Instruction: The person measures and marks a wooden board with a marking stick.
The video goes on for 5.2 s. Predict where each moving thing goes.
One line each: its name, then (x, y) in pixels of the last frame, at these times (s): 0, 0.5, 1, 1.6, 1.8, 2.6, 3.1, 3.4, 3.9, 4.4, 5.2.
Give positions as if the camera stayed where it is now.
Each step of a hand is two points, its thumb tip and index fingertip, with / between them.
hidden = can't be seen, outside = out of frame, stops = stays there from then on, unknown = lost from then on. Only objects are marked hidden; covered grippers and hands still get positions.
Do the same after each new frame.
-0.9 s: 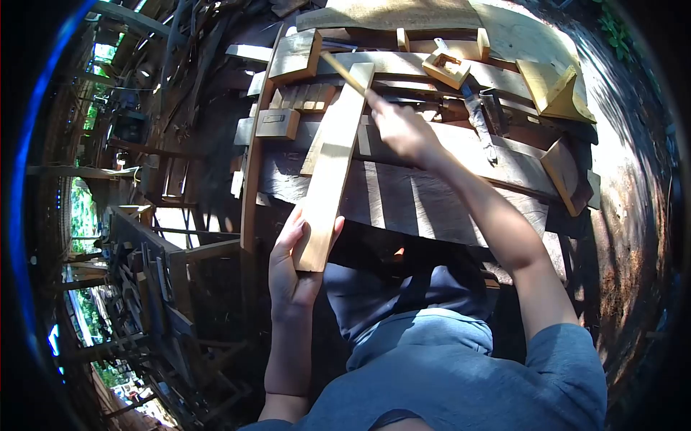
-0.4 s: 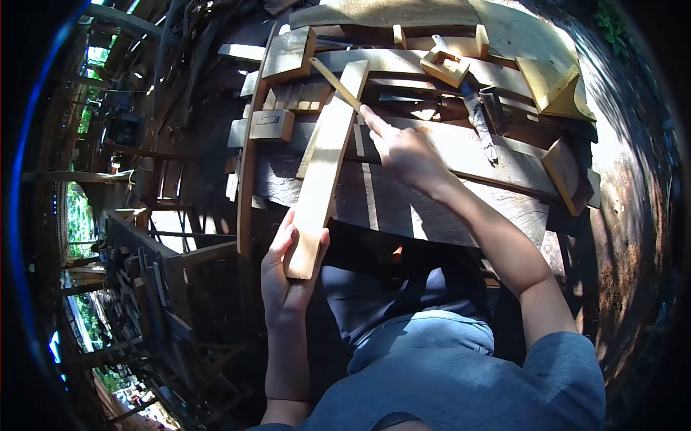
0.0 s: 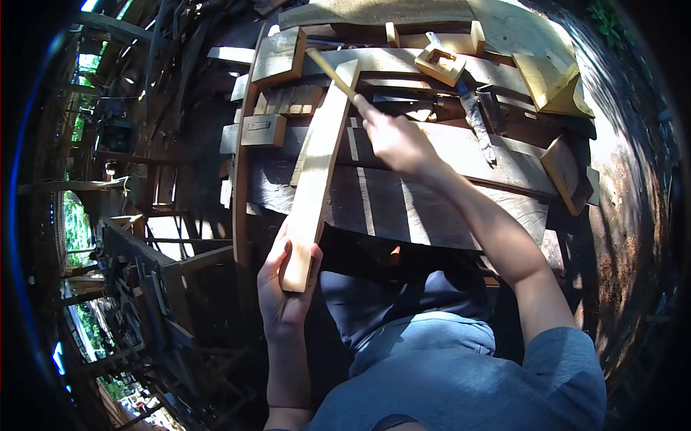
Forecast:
long pale wooden board: (318, 170) (318, 166) (325, 170) (326, 172) (327, 171) (335, 158) (330, 173) (332, 173) (324, 183) (328, 183) (331, 173)
flat yellowish marking stick: (333, 75) (334, 79) (340, 66) (331, 68) (313, 135) (349, 58) (331, 101) (335, 98) (295, 212) (282, 214) (306, 126)
left hand: (282, 245)/(293, 219) (280, 244)/(287, 217) (289, 246)/(285, 215) (292, 246)/(281, 212) (296, 246)/(285, 212) (310, 233)/(302, 206) (311, 250)/(346, 222) (312, 236)/(346, 215) (308, 240)/(329, 241) (312, 242)/(333, 242) (311, 242)/(334, 238)
right hand: (370, 124)/(362, 99) (372, 131)/(364, 105) (369, 101)/(362, 83) (358, 91)/(349, 83) (376, 176)/(354, 160) (374, 87)/(367, 74) (383, 150)/(370, 125) (382, 144)/(371, 118) (389, 270)/(354, 234) (374, 268)/(341, 236) (372, 184)/(357, 153)

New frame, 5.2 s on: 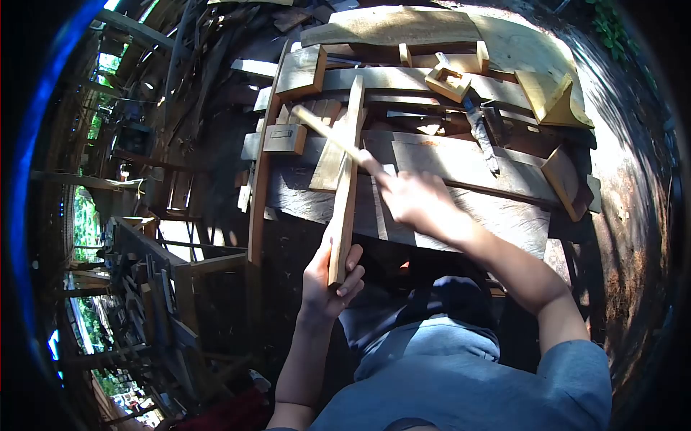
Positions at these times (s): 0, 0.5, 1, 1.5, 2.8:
flat yellowish marking stick: (327, 133) (356, 86) (341, 90) (329, 102) (336, 79)
left hand: (327, 237)/(348, 234) (326, 231)/(346, 231) (325, 226)/(331, 206) stops
right hand: (384, 187)/(372, 159) (387, 111)/(380, 98) (379, 133)/(368, 114) (374, 144)/(362, 122) (364, 109)/(357, 95)

